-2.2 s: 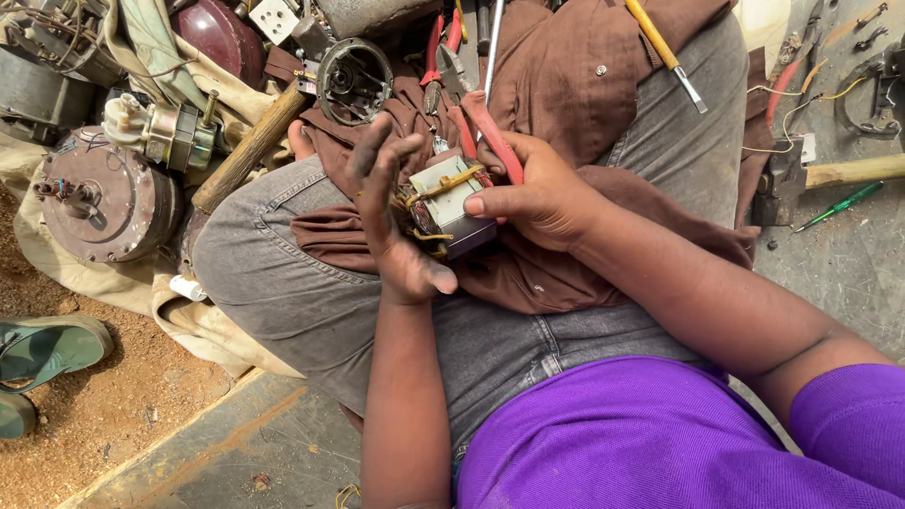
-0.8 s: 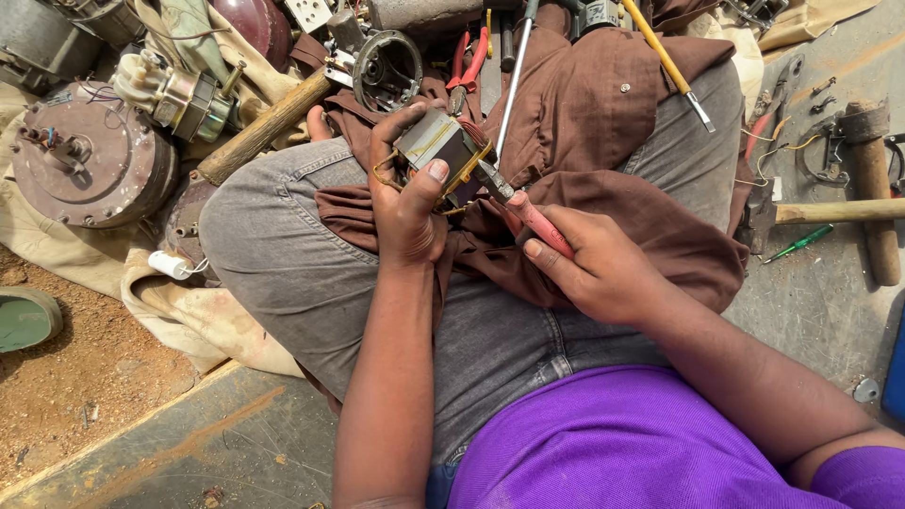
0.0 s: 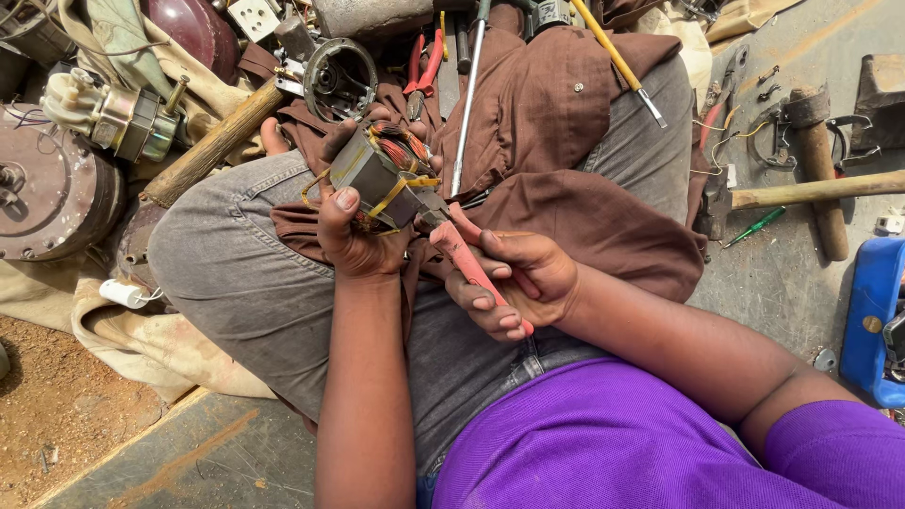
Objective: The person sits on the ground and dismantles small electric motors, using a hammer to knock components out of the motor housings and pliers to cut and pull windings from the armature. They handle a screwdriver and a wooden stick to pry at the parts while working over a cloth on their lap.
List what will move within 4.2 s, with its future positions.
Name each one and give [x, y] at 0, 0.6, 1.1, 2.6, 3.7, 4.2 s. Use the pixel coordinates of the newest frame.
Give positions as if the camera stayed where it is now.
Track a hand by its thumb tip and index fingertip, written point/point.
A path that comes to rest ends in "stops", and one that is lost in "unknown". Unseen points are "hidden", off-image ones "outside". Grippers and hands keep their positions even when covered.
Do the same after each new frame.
grey motor stator with copper windings: [379, 177] [386, 181] [399, 186] [392, 195] [372, 181] [361, 188]
pink-handled cutting pliers: [455, 240] [454, 245] [476, 232] [473, 196] [487, 79] [503, 48]
left hand: [355, 196]/[357, 127] [319, 204]/[372, 131] [325, 213]/[361, 129] [273, 216]/[365, 134] [277, 178]/[264, 129] [256, 193]/[265, 129]
right hand: [487, 232]/[506, 276] [496, 269]/[479, 302] [535, 230]/[460, 239] [534, 248]/[467, 235] [484, 125]/[511, 71] [502, 79]/[509, 73]

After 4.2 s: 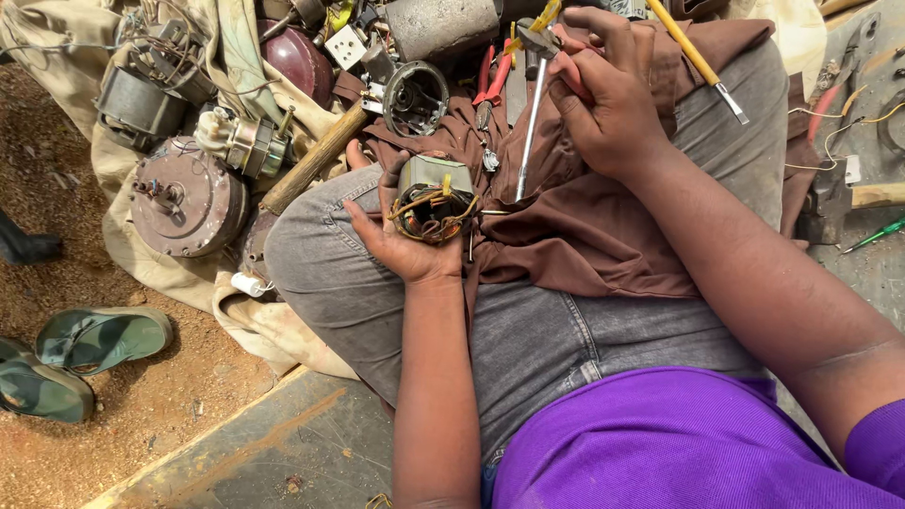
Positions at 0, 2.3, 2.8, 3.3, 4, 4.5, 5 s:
grey motor stator with copper windings: [433, 195] outside stops
pink-handled cutting pliers: [561, 59] [726, 154] [732, 168] [737, 180] [688, 155] [668, 178] [678, 224]
small motor with metal end bracket: [170, 57] [162, 9] [150, 16] [148, 28] outside [562, 147] [441, 123]
left hand: [342, 205]/[351, 148] [211, 47]/[179, 49] [201, 62]/[122, 39] [212, 84]/[125, 31] [471, 181]/[425, 99] [512, 223]/[502, 143] [398, 148]/[371, 123]
right hand: [561, 90]/[568, 82] [671, 139]/[685, 102] unknown

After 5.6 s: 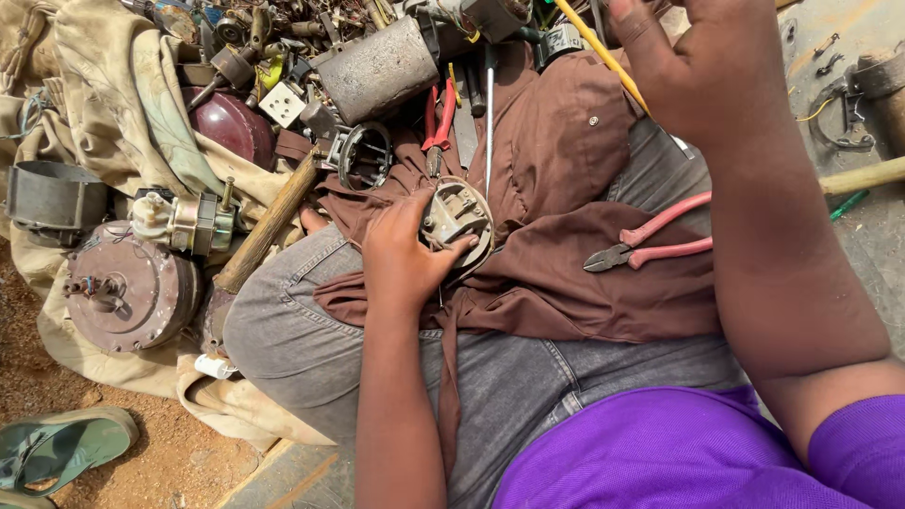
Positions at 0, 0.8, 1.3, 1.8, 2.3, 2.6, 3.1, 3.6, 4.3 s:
small motor with metal end bracket: [454, 221] [466, 231] [473, 241] [478, 245] [477, 240] [476, 242] [482, 243] stops
long yellow screwdriver with green handle: [594, 42] [665, 56] [597, 114] [541, 147] [602, 139] [596, 147] [577, 155] [542, 164] [559, 170]
left hand: [473, 239]/[432, 189] [479, 263]/[456, 198] [494, 260]/[467, 192] [493, 206]/[495, 185] [496, 206]/[492, 191] [495, 207]/[491, 195] [493, 211]/[494, 192] [502, 208]/[499, 193] [505, 208]/[502, 195]
right hand: [620, 22]/[630, 7] [646, 39]/[637, 34] [546, 170]/[551, 150] [505, 189]/[525, 168] [507, 194]/[531, 167] [505, 203]/[528, 175] [504, 211]/[503, 191] [497, 208]/[514, 188] [502, 209]/[519, 191]

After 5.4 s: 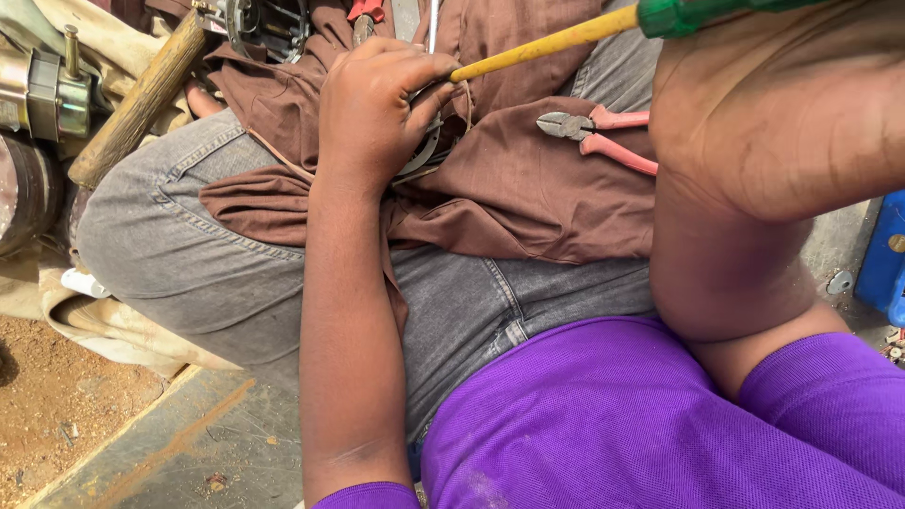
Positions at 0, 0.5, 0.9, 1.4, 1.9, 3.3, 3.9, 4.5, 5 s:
small motor with metal end bracket: [421, 134] [421, 128] [367, 112] [378, 116] [419, 104] [422, 116] [428, 111] [431, 104] [428, 115]
long yellow screwdriver with green handle: [580, 34] [509, 24] outside [556, 54] [537, 27] [500, 9] [518, 2] outside [510, 21]
left hand: [453, 88]/[447, 64] [448, 84]/[441, 62] [464, 83]/[467, 15] [458, 81]/[457, 39] [458, 85]/[445, 59] [462, 75]/[450, 41] [463, 77]/[454, 46] [468, 79]/[449, 37] [465, 104]/[465, 78]

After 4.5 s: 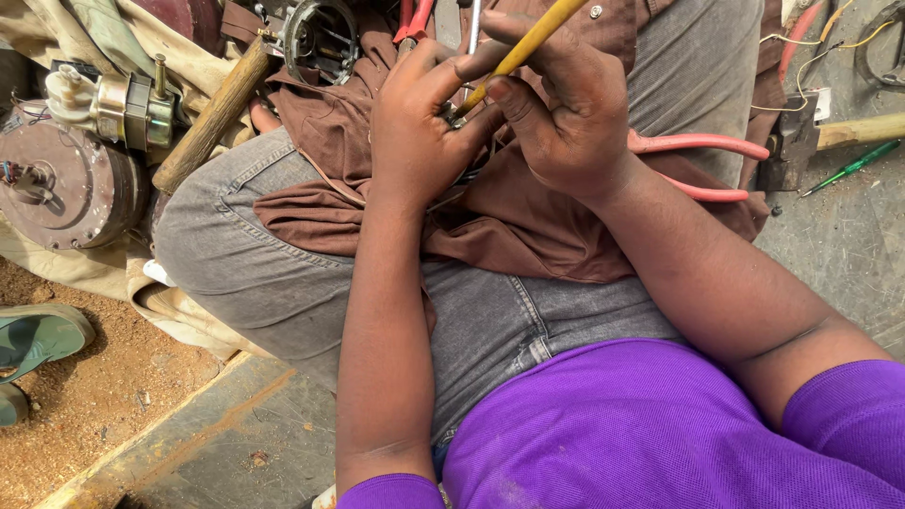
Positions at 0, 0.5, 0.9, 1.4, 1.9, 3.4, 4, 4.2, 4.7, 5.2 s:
long yellow screwdriver with green handle: [537, 34] [535, 55] [539, 54] [537, 53] [542, 60] [524, 75] [572, 44] [585, 97] [586, 98] [614, 100]
left hand: [495, 106]/[477, 69] [493, 129]/[492, 105] [487, 130]/[488, 106] [487, 127]/[488, 104] [485, 128]/[491, 100] [498, 146]/[492, 104] [490, 137]/[487, 104] [510, 143]/[488, 109] [499, 145]/[495, 82] [493, 144]/[501, 99]
right hand: [498, 76]/[499, 26] [510, 78]/[530, 28] [498, 85]/[529, 40] [496, 87]/[530, 37] [499, 87]/[538, 33] [490, 103]/[492, 78] [502, 108]/[518, 36] [498, 135]/[504, 77] [500, 133]/[518, 87] [516, 142]/[518, 78]

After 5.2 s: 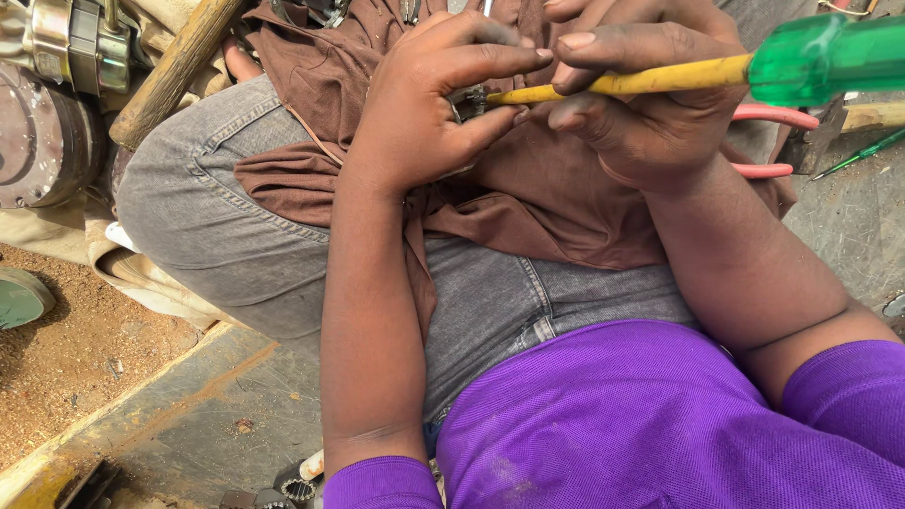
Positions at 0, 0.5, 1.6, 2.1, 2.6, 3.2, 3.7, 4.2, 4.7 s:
small motor with metal end bracket: [468, 105] [470, 108] [416, 141] [408, 131] [411, 131] [405, 145] [405, 147] [405, 152] [410, 144]
long yellow screwdriver with green handle: [686, 76] [718, 56] [639, 97] [365, 89] [421, 47] [444, 67] [445, 75] [447, 89] [401, 73]
left hand: [517, 115]/[535, 62] [525, 121]/[518, 82] [445, 172]/[422, 107] [391, 115]/[370, 87] [392, 128]/[371, 110] [387, 134]/[376, 103] [388, 139]/[377, 108] [387, 136]/[377, 109] [380, 131]/[364, 114]
right hand: [556, 118]/[571, 41] [601, 85]/[612, 3] [581, 138]/[532, 97] [336, 57]/[331, 66] [347, 107]/[351, 98] [330, 143]/[342, 104] [336, 153]/[335, 124] [351, 156]/[355, 133] [330, 168]/[324, 101]

